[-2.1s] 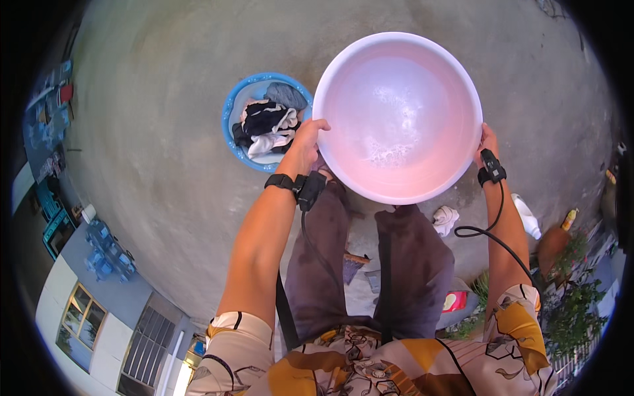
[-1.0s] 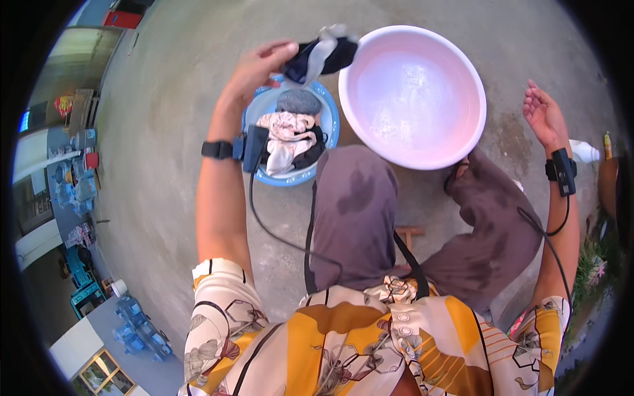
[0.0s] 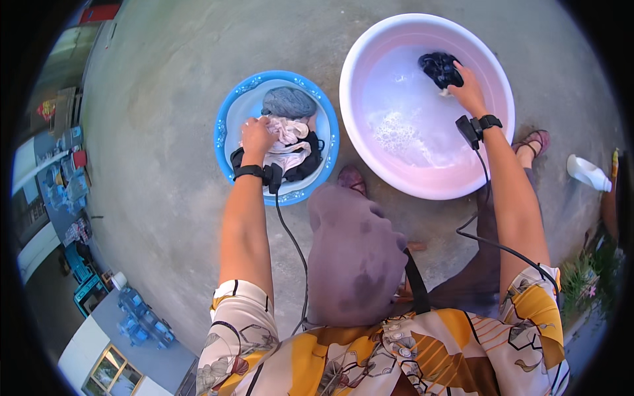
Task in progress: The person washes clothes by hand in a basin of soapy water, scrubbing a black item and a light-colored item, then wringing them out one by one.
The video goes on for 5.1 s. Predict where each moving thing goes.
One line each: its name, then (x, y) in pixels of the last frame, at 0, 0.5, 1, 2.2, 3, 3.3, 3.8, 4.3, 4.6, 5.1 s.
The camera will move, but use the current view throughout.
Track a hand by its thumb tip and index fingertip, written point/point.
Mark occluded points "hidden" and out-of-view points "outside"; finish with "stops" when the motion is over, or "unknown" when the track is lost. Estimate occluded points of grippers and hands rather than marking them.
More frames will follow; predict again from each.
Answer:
black garment with grey trim: (441, 71) (425, 122) (447, 144) (427, 151) (427, 151) (431, 138) (434, 123) (441, 114) (426, 120) (424, 129)
pale pinkish-white garment: (283, 141) (287, 104) (457, 101) (462, 97) (458, 123) (462, 112) (468, 78) stops
left hand: (274, 132)/(264, 117) (234, 106)/(237, 85) (385, 90)/(378, 74) (439, 108)/(432, 94) (439, 150)/(437, 125) (444, 105)/(438, 98) (396, 117)/(378, 101) (455, 124)/(449, 110) (432, 99)/(423, 100) (391, 121)/(391, 100)
right hand: (452, 86)/(455, 62) (441, 121)/(435, 110) (460, 134)/(465, 122) (448, 86)/(432, 81) (444, 112)/(423, 110) (442, 104)/(428, 95) (448, 129)/(460, 131) (432, 110)/(421, 103) (440, 104)/(423, 101) (438, 140)/(451, 135)

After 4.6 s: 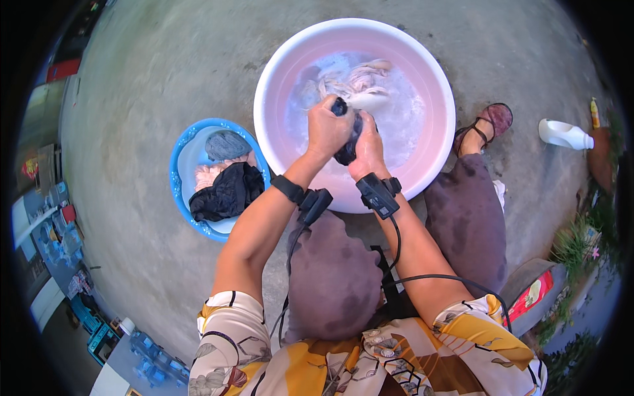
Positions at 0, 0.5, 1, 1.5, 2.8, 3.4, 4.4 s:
black garment with grey trim: (346, 134) (360, 137) (382, 141) (375, 131) (362, 125) (355, 138) (367, 155)
left hand: (351, 109)/(344, 112) (328, 137)/(324, 116) (389, 152)/(386, 145) (382, 138)/(376, 137) (372, 113)/(364, 108) (323, 131)/(313, 121) (355, 157)/(359, 144)
right hand: (365, 111)/(349, 111) (380, 144)/(395, 135) (377, 136)/(368, 133) (387, 125)/(371, 125) (377, 112)/(363, 107) (388, 135)/(390, 130) (392, 140)/(389, 141)

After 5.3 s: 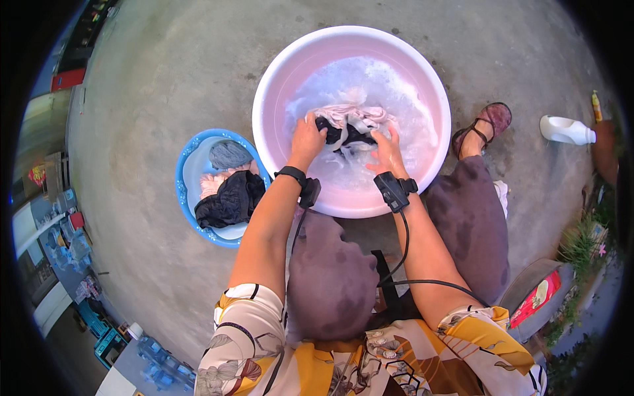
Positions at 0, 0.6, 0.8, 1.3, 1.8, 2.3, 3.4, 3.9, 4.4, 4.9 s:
small blue basin: (224, 188) (224, 188) (224, 188) (224, 188) (224, 188) (224, 188) (224, 188) (224, 188) (224, 188) (211, 175)
black garment with grey trim: (346, 134) (326, 151) (340, 136) (410, 149) (420, 150) (425, 156) (446, 162) (437, 157) (435, 156) (443, 148)
pale pinkish-white garment: (355, 116) (301, 124) (289, 148) (365, 124) (377, 135) (379, 138) (400, 140) (391, 145) (410, 144) hidden
grey garment: (230, 154) (230, 154) (230, 154) (239, 154) (300, 148) (342, 165) stops
plain black garment: (231, 200) (231, 200) (231, 200) (231, 200) (231, 200) (245, 195) (356, 126) stops
peach garment: (215, 182) (215, 182) (215, 182) (215, 182) (215, 182) (215, 182) (223, 191) (213, 220) (337, 343) (337, 343)
left hand: (326, 133)/(316, 118) (295, 175)/(310, 149) (275, 167)/(280, 148) (234, 147)/(216, 165) (295, 152)/(275, 132) (215, 209)/(206, 190) (238, 180)/(232, 169) (218, 192)/(210, 185) (229, 204)/(229, 200) (207, 224)/(210, 223)
right hand: (370, 131)/(380, 132) (353, 110)/(334, 103) (367, 92)/(357, 85) (450, 113)/(422, 98) (457, 121)/(438, 103) (458, 125)/(439, 106) (486, 135)/(464, 114) (480, 132)/(459, 113) (469, 133)/(461, 119) (479, 128)/(468, 115)

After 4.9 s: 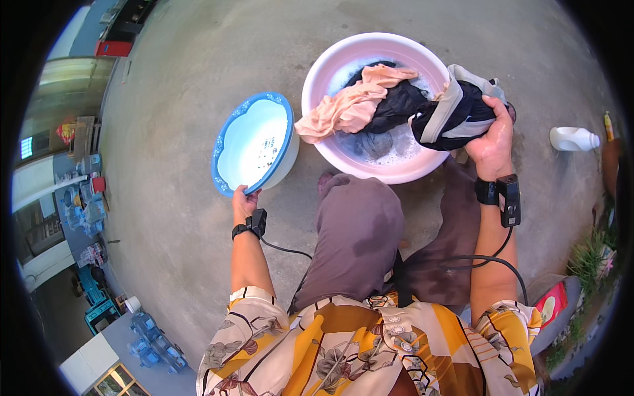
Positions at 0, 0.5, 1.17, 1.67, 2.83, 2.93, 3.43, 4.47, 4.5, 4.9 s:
small blue basin: (255, 145) (292, 66) (376, 107) (339, 91) (251, 55) (231, 95) (270, 142) stops
black garment with grey trim: (458, 112) (463, 73) (466, 80) (478, 84) (455, 88) (450, 88) (430, 79) (424, 104) (419, 102) (400, 103)
pale pinkish-white garment: hidden hidden hidden hidden hidden hidden hidden (417, 74) (416, 72) (402, 59)
left hand: (244, 186)/(246, 186) (228, 112)/(225, 105) (361, 110)/(365, 79) (274, 108)/(275, 107) (222, 120)/(204, 109) (215, 143)/(204, 139) (330, 109)/(357, 117) (434, 80)/(417, 72) (428, 73)/(412, 66) (415, 66)/(410, 53)
right hand: (483, 96)/(476, 88) (487, 65)/(479, 53) (499, 71)/(491, 62) (509, 80)/(503, 68) (482, 78)/(476, 70) (479, 77)/(472, 70) (478, 71)/(453, 57) (445, 72)/(417, 67) (444, 72)/(417, 67) (434, 71)/(406, 64)

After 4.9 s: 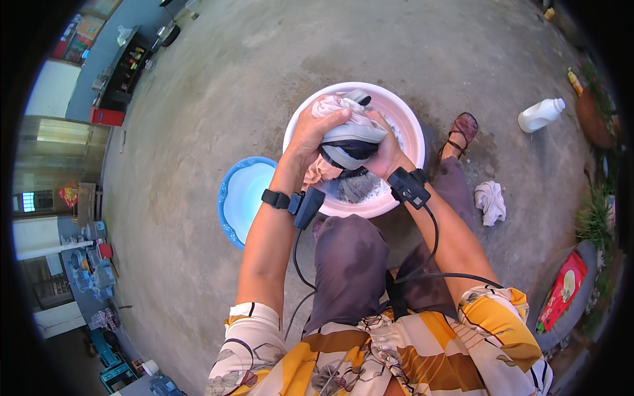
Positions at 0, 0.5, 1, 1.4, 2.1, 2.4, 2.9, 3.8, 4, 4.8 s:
black garment with grey trim: (351, 145) (352, 139) (349, 145) (248, 193) (247, 208) stops
pale pinkish-white garment: (338, 108) (350, 113) (342, 129) (247, 175) (265, 209) stops
grey garment: (357, 186) (357, 186) (357, 186) (357, 186) (357, 186) (357, 186) hidden hidden hidden (352, 156)
plain black garment: (353, 165) (353, 165) (353, 165) (353, 165) (358, 150) (362, 149) (363, 133) (357, 144) (356, 150) (369, 133)
peach garment: (320, 171) (320, 171) (320, 171) (320, 171) (327, 133) (319, 134) (338, 141) (332, 148) (334, 150) (332, 155)
left hand: (349, 110)/(347, 99) (334, 100)/(338, 105) (335, 112)/(347, 119) (238, 174)/(237, 177) (347, 176)/(348, 143) (346, 148)/(348, 144) (348, 188)/(346, 152) (342, 170)/(341, 148) (342, 164)/(337, 136) (346, 185)/(345, 166)
right hand: (371, 108)/(347, 110) (368, 104)/(363, 103) (344, 127)/(349, 125) (372, 125)/(371, 122) (370, 168)/(360, 139) (369, 156)/(373, 149) (361, 181)/(367, 157) (361, 178)/(366, 154) (361, 183)/(365, 166) (359, 164)/(372, 148)

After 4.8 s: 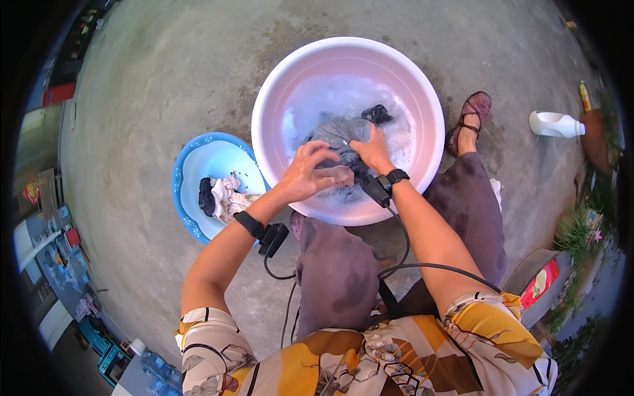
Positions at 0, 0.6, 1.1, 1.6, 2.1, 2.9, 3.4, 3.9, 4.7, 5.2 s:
grey garment: (342, 136) (347, 132) (352, 129) (341, 148) hidden hidden (334, 180) hidden hidden hidden
plain black garment: (374, 116) (353, 193) (338, 179) (327, 127) (334, 186) (336, 155) (332, 161) (344, 143) (336, 174) (352, 161)
peach garment: (335, 176) (337, 142) (310, 135) (322, 128) (330, 124) hidden hidden (335, 144) (327, 129) (323, 121)
left hand: (334, 178)/(333, 152) (324, 141)/(331, 129) (343, 147)/(340, 135) (344, 148)/(334, 128) (321, 127)/(317, 129) (340, 153)/(331, 125) (333, 128)/(322, 123) (340, 174)/(343, 148) (338, 130)/(338, 129) (344, 191)/(346, 165)
right hand: (348, 143)/(364, 122) (353, 139)/(352, 136) (345, 110)/(358, 103) (350, 156)/(352, 135) (347, 131)/(351, 131) (347, 164)/(353, 142) (351, 151)/(354, 153) (347, 166)/(365, 142) (353, 148)/(359, 149) (352, 165)/(361, 140)

